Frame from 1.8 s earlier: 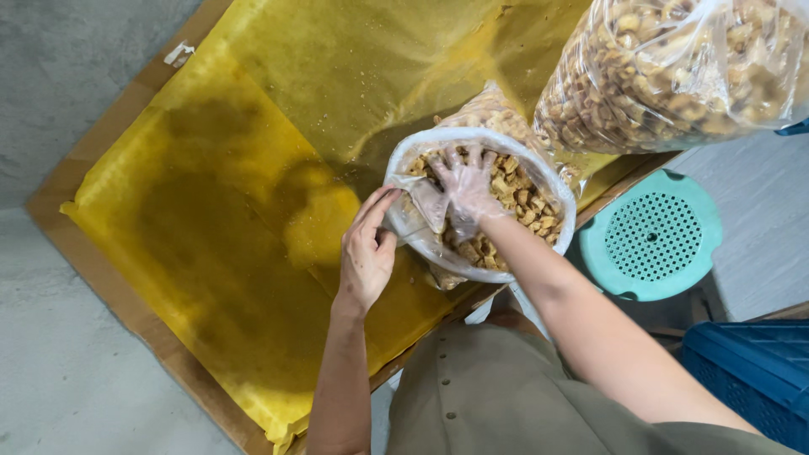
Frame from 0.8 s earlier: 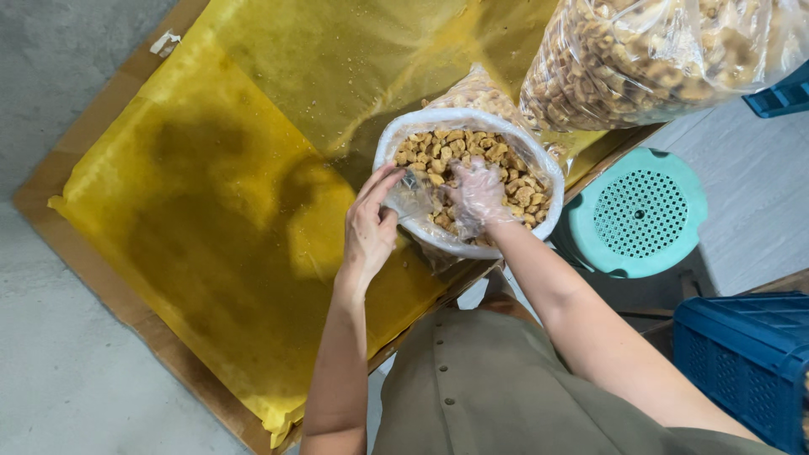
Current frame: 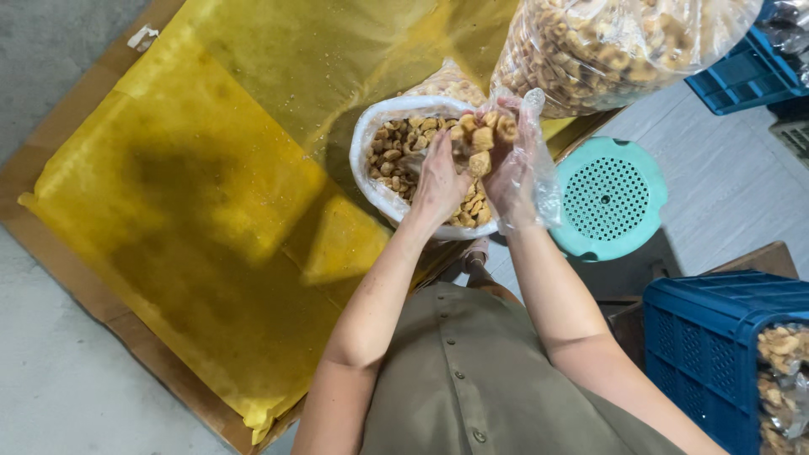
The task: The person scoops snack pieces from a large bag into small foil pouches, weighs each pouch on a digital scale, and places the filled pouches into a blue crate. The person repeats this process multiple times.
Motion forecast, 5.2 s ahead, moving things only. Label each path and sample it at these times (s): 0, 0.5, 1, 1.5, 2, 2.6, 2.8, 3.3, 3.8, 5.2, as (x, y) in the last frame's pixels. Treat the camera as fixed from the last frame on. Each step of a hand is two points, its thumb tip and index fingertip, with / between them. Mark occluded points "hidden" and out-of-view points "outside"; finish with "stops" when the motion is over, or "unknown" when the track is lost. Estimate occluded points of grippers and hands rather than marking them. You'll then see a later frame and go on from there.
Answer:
clear foil snack pouch: (442, 158) (463, 153) (408, 158) (404, 160) (407, 160) (438, 157) (466, 158) (456, 158) (393, 194) (401, 173)
handful of snack pieces: hidden hidden hidden hidden (442, 186) (503, 137) (487, 142) (459, 153) hidden hidden
left hand: (468, 170)/(445, 126) (463, 171)/(451, 129) (403, 177)/(393, 132) (396, 178)/(386, 137) (400, 182)/(392, 138) (437, 184)/(426, 132) (461, 177)/(446, 129) (457, 173)/(443, 125) (379, 204)/(382, 161) (386, 197)/(390, 149)
right hand: (524, 114)/(503, 104) (517, 100)/(507, 88) (408, 195)/(435, 162) (423, 211)/(430, 175) (439, 213)/(429, 183) (513, 133)/(507, 105) (501, 132)/(503, 104) (503, 116)/(484, 119) (435, 161)/(439, 151) (435, 170)/(436, 153)

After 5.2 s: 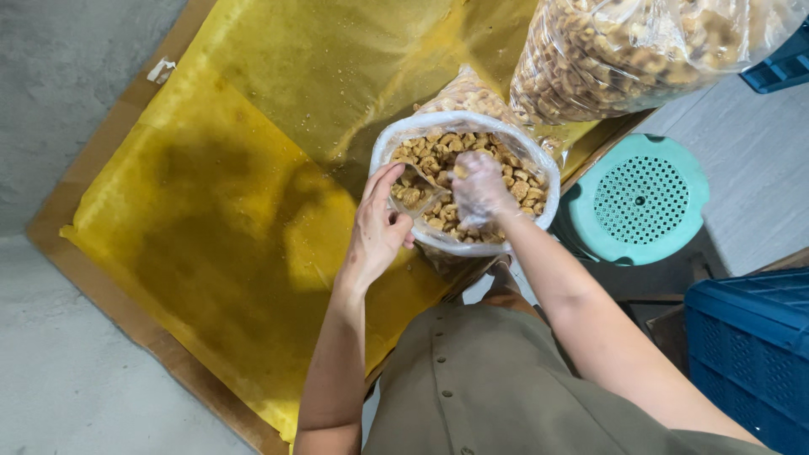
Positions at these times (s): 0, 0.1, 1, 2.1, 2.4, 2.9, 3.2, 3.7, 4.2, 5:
clear foil snack pouch: (416, 192) (415, 190) (481, 166) (462, 169) (459, 176) (453, 179) (455, 184) (455, 191) (432, 197) (452, 202)
handful of snack pieces: (464, 169) (476, 161) (512, 152) hidden hidden hidden hidden hidden hidden hidden
left hand: (402, 219)/(402, 168) (408, 215)/(405, 163) (487, 183)/(468, 134) (447, 187)/(451, 147) (442, 195)/(446, 152) (437, 193)/(444, 149) (438, 193)/(446, 150) (435, 212)/(452, 170) (414, 210)/(424, 172) (430, 218)/(449, 177)
right hand: (450, 180)/(451, 162) (468, 161)/(468, 147) (531, 123)/(549, 99) (537, 118)/(555, 105) (544, 123)/(564, 110) (531, 131)/(544, 116) (531, 132)/(541, 117) (536, 154)/(537, 146) (502, 216)/(492, 209) (494, 208)/(496, 192)

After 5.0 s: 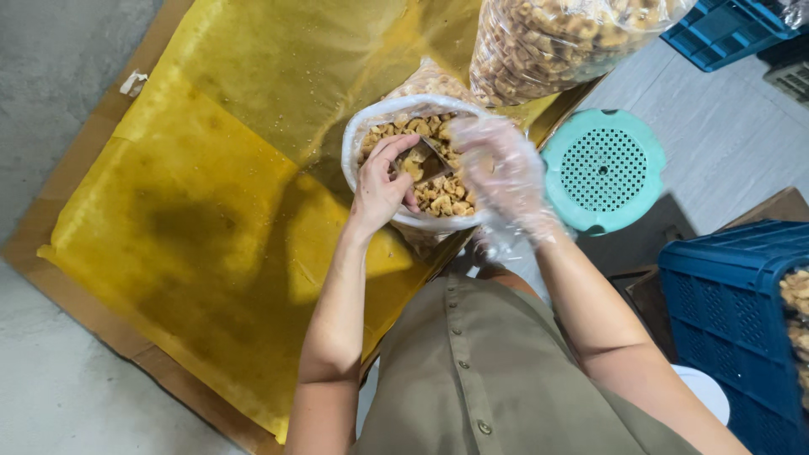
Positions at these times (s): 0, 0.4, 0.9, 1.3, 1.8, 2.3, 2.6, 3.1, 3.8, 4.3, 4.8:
clear foil snack pouch: (423, 162) (482, 178) (801, 384) outside outside outside outside (780, 319) (661, 259) (630, 392) (656, 448)
left hand: (405, 179)/(419, 138) (460, 186)/(483, 151) (762, 364)/outside outside outside (792, 445)/outside outside outside (723, 301)/(747, 252) (695, 355)/(681, 339) (713, 400)/(724, 374)
right hand: (459, 155)/(458, 137) (545, 178)/(544, 163) outside outside outside outside outside (750, 364)/(722, 331) (633, 287)/(609, 260) (711, 352)/(686, 345) outside/(774, 433)

